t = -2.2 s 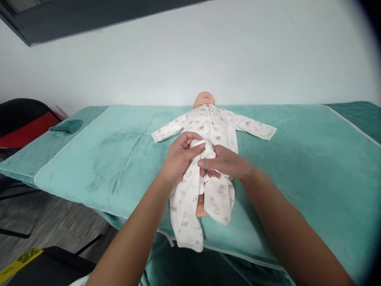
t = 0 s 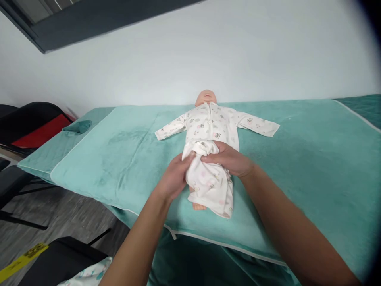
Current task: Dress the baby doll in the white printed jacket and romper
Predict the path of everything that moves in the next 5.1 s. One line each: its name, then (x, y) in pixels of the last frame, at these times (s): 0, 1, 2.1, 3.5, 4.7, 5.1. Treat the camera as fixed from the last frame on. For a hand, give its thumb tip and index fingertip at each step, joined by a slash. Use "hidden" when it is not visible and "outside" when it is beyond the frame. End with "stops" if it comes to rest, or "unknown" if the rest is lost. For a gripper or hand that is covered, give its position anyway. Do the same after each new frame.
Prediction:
white printed romper pants: (208, 178) (203, 175) (209, 208) (198, 181) (207, 183) (207, 183)
white printed baby jacket: (212, 123) (212, 123) (212, 123) (212, 123) (211, 121) (244, 126)
left hand: (196, 153)/(205, 152) (194, 146)/(202, 146) (188, 207)/(186, 193) (180, 154)/(179, 163) (203, 145)/(205, 140) (164, 136)/(163, 138)
right hand: (202, 160)/(194, 151) (204, 151)/(194, 145) (205, 178)/(203, 181) (199, 174)/(204, 176) (214, 140)/(217, 144) (271, 126)/(270, 135)

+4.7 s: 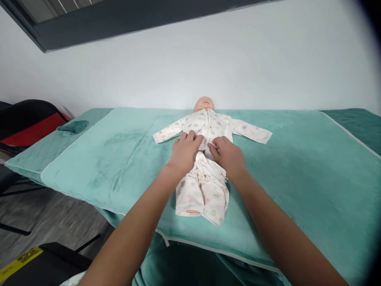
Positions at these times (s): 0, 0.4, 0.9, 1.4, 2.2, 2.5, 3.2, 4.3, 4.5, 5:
white printed romper pants: (202, 188) (202, 188) (202, 188) (201, 193) (203, 183) (205, 182) (207, 182) (204, 178) stops
white printed baby jacket: (208, 127) (240, 133) (234, 136) (225, 132) stops
left hand: (200, 150)/(202, 145) (162, 140)/(161, 142) (181, 168)/(182, 164) (180, 179)/(177, 176) (181, 160)/(182, 160) (184, 162)/(184, 163) (184, 166)/(183, 167) (190, 149)/(188, 145) (188, 150)/(186, 145) (185, 150)/(184, 147)
right hand: (210, 146)/(213, 149) (264, 135)/(262, 143) (246, 145)/(249, 146) (220, 178)/(224, 176) (222, 159)/(228, 160) (225, 151)/(232, 153) (223, 154)/(225, 151) (221, 154)/(217, 149) (223, 153)/(223, 148) (221, 151)/(227, 151)

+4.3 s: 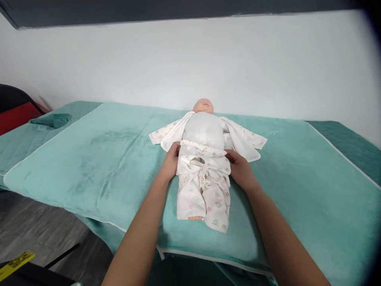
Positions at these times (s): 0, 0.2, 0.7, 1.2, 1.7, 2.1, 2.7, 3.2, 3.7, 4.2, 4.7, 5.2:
white printed romper pants: (204, 183) (205, 183) (203, 184) (201, 181) (200, 183) (204, 177) (203, 176) (207, 174) (206, 170) (204, 170) stops
left hand: (191, 152)/(188, 147) (188, 153)/(186, 148) (186, 153)/(183, 149) (183, 143)/(180, 145) (190, 144)/(185, 143) (187, 123)/(183, 126) (187, 145)/(191, 138) (187, 143)/(191, 133) (189, 133)/(191, 131) (187, 135)/(185, 132) (185, 130)/(186, 128) (186, 128)/(185, 129)
right hand: (222, 158)/(217, 153) (224, 157)/(223, 152) (223, 155)/(228, 155) (223, 133)/(228, 136) (214, 138)/(220, 141) (217, 122)/(222, 129) (219, 146)/(220, 145) (222, 137)/(217, 132) (214, 135)/(215, 133) (216, 135)/(215, 134) (218, 134)/(220, 131) (219, 132)/(221, 132)

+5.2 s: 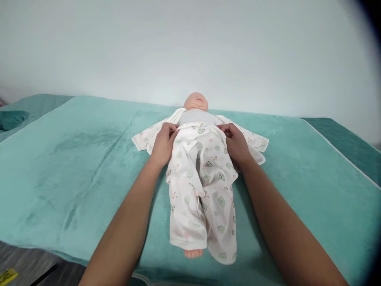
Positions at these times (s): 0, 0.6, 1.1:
white printed romper pants: (202, 186) (201, 182) (202, 178)
left hand: (179, 130)/(177, 131) (182, 122)/(181, 125) (181, 109)/(181, 110)
right hand: (218, 135)/(221, 134) (215, 123)/(215, 124) (218, 116)/(221, 119)

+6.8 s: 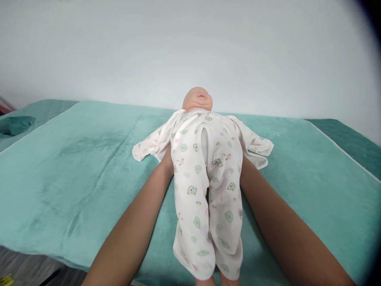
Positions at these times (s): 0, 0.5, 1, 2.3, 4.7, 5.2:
white printed romper pants: hidden hidden (210, 195) (219, 230) (213, 185) (219, 192)

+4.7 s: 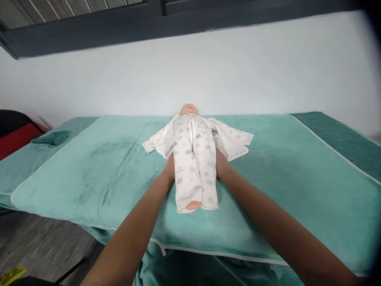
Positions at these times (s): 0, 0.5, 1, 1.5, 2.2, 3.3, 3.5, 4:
white printed romper pants: (195, 162) (195, 163) (193, 167) (191, 172) (184, 172) stops
white printed baby jacket: (224, 137) (224, 137) (224, 137) (224, 137) (215, 140) (197, 143) (195, 141) (187, 138)
right hand: (203, 155)/(199, 149) (198, 166)/(196, 160) (207, 165)/(204, 166) (221, 170)/(216, 174) (223, 132)/(224, 129) (195, 124)/(197, 125) (196, 124)/(197, 125) (189, 127)/(180, 129)

